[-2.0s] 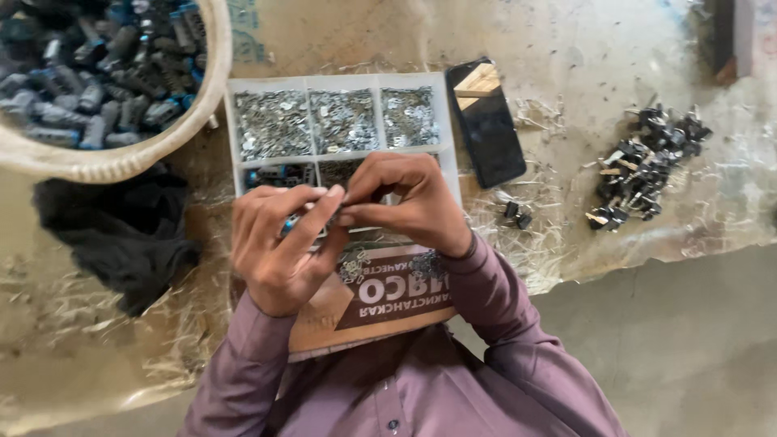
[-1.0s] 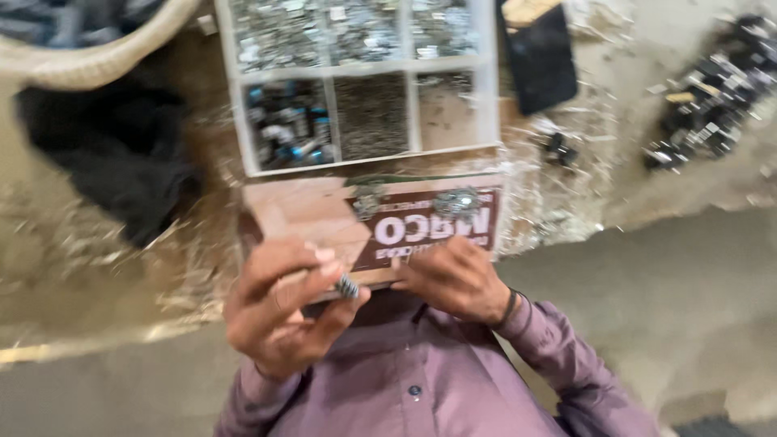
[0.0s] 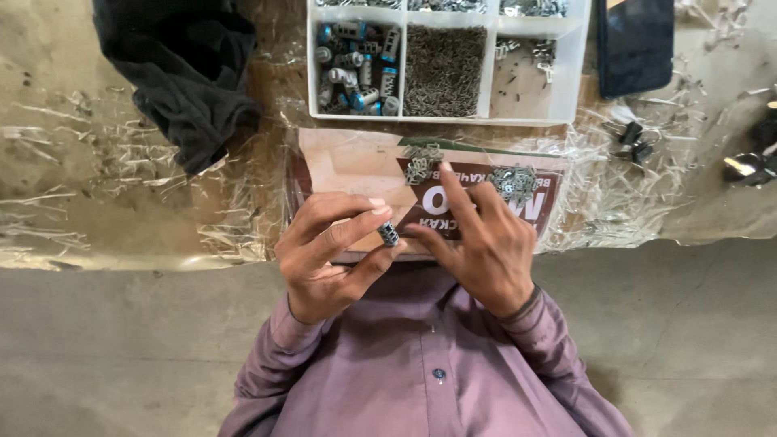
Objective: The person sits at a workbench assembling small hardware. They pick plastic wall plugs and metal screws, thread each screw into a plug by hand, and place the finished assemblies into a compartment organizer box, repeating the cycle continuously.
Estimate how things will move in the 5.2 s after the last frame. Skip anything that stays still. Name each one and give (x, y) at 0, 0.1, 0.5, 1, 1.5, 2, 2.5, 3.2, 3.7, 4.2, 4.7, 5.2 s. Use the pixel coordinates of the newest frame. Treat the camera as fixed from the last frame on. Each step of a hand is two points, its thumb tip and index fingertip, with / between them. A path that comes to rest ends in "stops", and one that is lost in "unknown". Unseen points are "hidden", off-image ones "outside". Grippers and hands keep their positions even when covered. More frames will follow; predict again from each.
grey lock cylinder with blue end: (387, 233) (393, 235) (437, 264) (440, 247) (443, 247) (417, 243) (360, 185) (335, 194) (330, 198) (349, 192) (301, 204) (294, 229)
bunch of small flat metal wafers: hidden hidden hidden hidden hidden hidden hidden hidden hidden hidden (341, 165) (330, 178)
left hand: (398, 242)/(383, 211) (403, 244)/(388, 214) (441, 276)/(438, 241) (442, 269)/(438, 226) (436, 262)/(442, 233) (421, 257)/(408, 224) (374, 199)/(346, 172) (350, 207)/(322, 181) (343, 212)/(313, 181) (360, 211)/(334, 182) (327, 213)/(274, 194) (316, 240)/(268, 220)
right hand: (410, 232)/(447, 169) (411, 240)/(448, 175) (457, 289)/(467, 282) (471, 239)/(480, 233) (451, 254)/(458, 240) (439, 260)/(442, 244) (477, 10)/outside outside outside outside (351, 190)/(323, 166) (384, 246)/(384, 211)

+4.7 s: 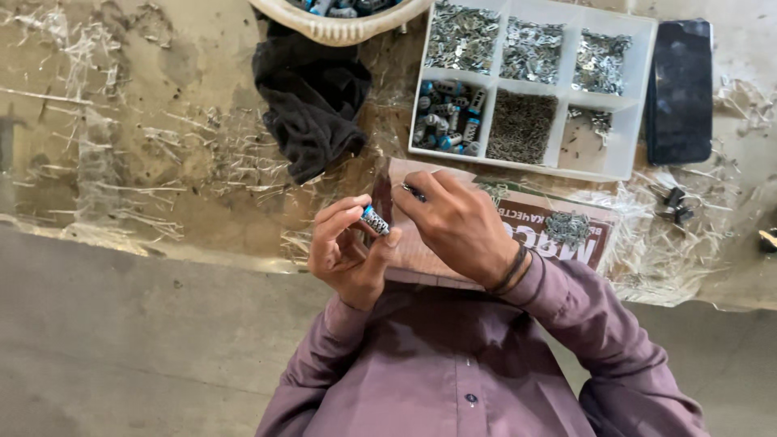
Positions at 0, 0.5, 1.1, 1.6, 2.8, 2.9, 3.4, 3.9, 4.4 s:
grey lock cylinder with blue end: (375, 221) (371, 242) (447, 275) (498, 278) (509, 282) (515, 292) (515, 283) (528, 290) (527, 291)
left hand: (395, 233)/(355, 210) (387, 254)/(352, 230) (455, 288)/(440, 260) (497, 292)/(498, 261) (496, 293)/(514, 270) (505, 306)/(520, 278) (513, 302)/(515, 270) (525, 306)/(529, 276) (522, 304)/(530, 272)
right hand: (418, 215)/(398, 191) (443, 269)/(448, 237) (473, 312)/(478, 302) (517, 287)/(530, 282) (508, 292)/(517, 274) (518, 302)/(521, 280) (502, 305)/(539, 266) (552, 287)/(563, 279) (529, 294)/(544, 293)

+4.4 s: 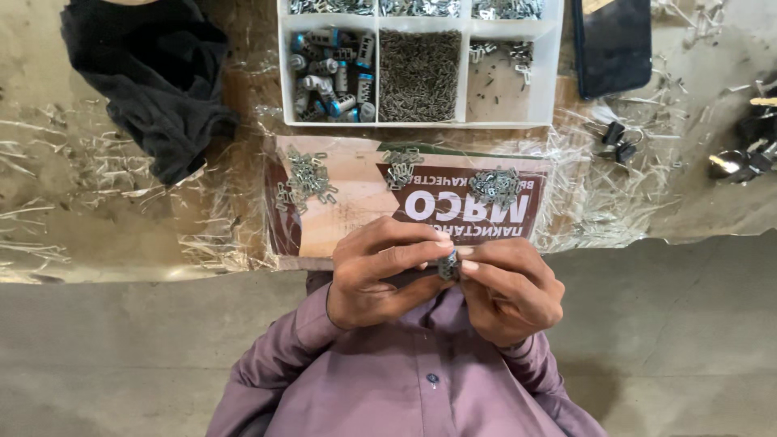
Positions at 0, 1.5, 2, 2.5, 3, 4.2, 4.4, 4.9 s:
grey lock cylinder with blue end: (448, 263) (430, 255) (428, 254) (393, 242) (390, 236) (414, 250) (417, 247) (324, 238)
left hand: (448, 276)/(445, 245) (433, 274)/(421, 239) (426, 271)/(421, 235) (400, 258)/(385, 224) (395, 251)/(381, 219) (411, 265)/(408, 231) (409, 261)/(412, 229) (337, 253)/(306, 222)
right hand: (458, 262)/(469, 262) (471, 231)/(481, 215) (444, 249)/(449, 247) (419, 235)/(437, 204) (410, 253)/(435, 192) (434, 253)/(445, 251) (440, 249)/(437, 249) (373, 240)/(373, 222)

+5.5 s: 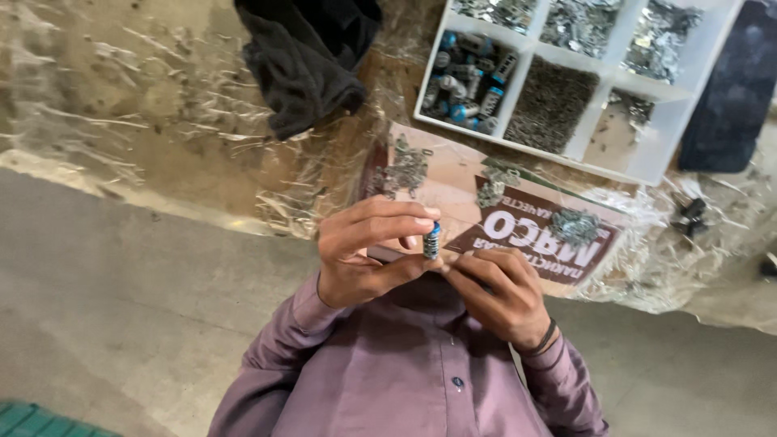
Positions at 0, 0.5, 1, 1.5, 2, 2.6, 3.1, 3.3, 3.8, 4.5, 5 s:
grey lock cylinder with blue end: (431, 240) (443, 274) (494, 276) (497, 271) (469, 250) (494, 266) (504, 275) (507, 272) (516, 267) (527, 249) (518, 257)
black-headed keys on a ring: (690, 217) (690, 217) (690, 217) (690, 217) (690, 217) (690, 217) (690, 217) (690, 217) (690, 217) (630, 254) (570, 272)
left hand: (433, 256)/(426, 221) (442, 298)/(444, 251) (479, 284)/(488, 258) (486, 284)/(503, 255) (465, 267)/(469, 232) (488, 282)/(497, 248) (494, 287)/(508, 257) (497, 285)/(515, 253) (481, 277)/(514, 256) (514, 253)/(531, 242) (508, 258)/(520, 247)
right hand: (454, 283)/(446, 268) (461, 318)/(468, 307) (512, 298)/(517, 294) (494, 290)/(508, 278) (476, 246)/(518, 207) (488, 308)/(502, 303) (510, 281)/(527, 281) (509, 278)/(520, 279) (524, 280)/(545, 260) (625, 259)/(648, 251) (557, 274)/(583, 258)

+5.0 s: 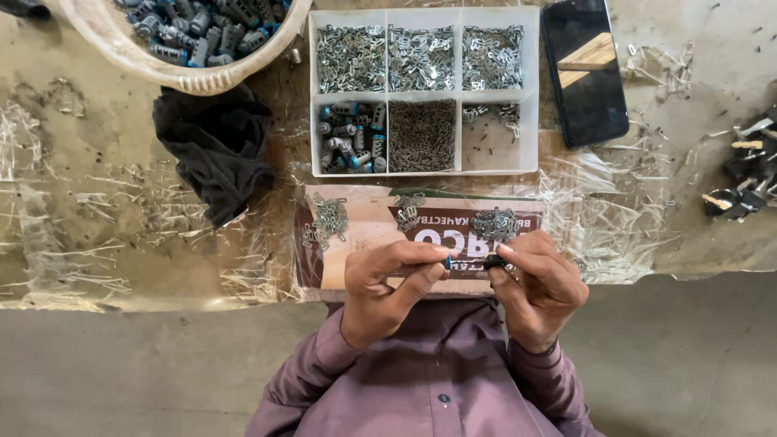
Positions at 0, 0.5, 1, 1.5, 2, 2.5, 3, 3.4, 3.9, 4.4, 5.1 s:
grey lock cylinder with blue end: (442, 263) (445, 266) (443, 266) (435, 278) hidden hidden hidden hidden hidden hidden hidden
black-headed keys on a ring: (498, 263) (468, 264) (470, 265) (461, 274) hidden hidden hidden hidden hidden hidden hidden
left hand: (434, 267)/(441, 254) (440, 268)/(444, 254) (434, 274)/(430, 254) (410, 278)/(405, 255) (415, 319)/(415, 306) (402, 305)/(395, 275) (451, 298)/(450, 273) (442, 311)/(446, 290) (445, 298)/(448, 281) (448, 297)/(449, 267) (404, 274)/(407, 255)
right hand: (493, 269)/(503, 248) (466, 267)/(473, 251) (475, 262)/(474, 246) (467, 277)/(462, 263) (599, 227)/(628, 178) (624, 300)/(629, 279) (540, 340)/(542, 329) (460, 296)/(461, 282) (472, 289)/(476, 279) (476, 318)/(481, 314) (455, 266)/(463, 254)

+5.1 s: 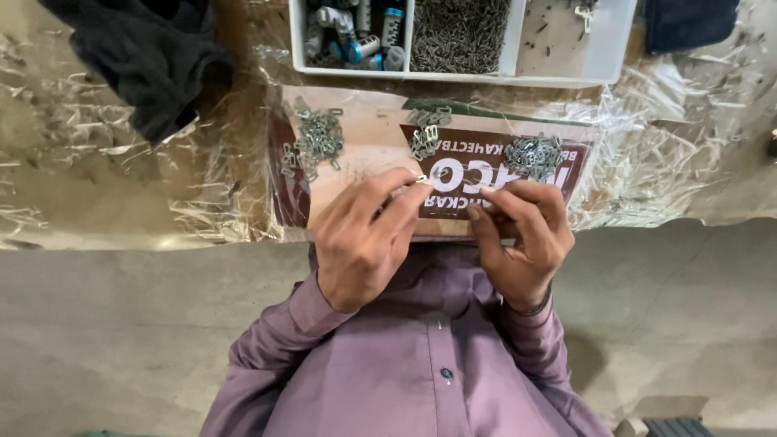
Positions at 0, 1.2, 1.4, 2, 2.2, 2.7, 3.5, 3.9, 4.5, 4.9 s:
grey lock cylinder with blue end: hidden hidden hidden hidden hidden hidden hidden hidden (489, 78) outside
left hand: (413, 208)/(422, 185) (409, 189)/(409, 169) (405, 190)/(403, 169) (420, 195)/(422, 171) (417, 192)/(415, 173) (425, 195)/(424, 163) (386, 132)/(389, 103) outside (481, 145)/(503, 98) (471, 27)/outside
right hand: (473, 200)/(488, 185) (447, 198)/(452, 187) (436, 196)/(442, 172) (452, 186)/(466, 172) (453, 186)/(467, 173) (457, 186)/(469, 174) (470, 189)/(479, 175) (468, 182)/(479, 167) (509, 122)/(487, 68) outside

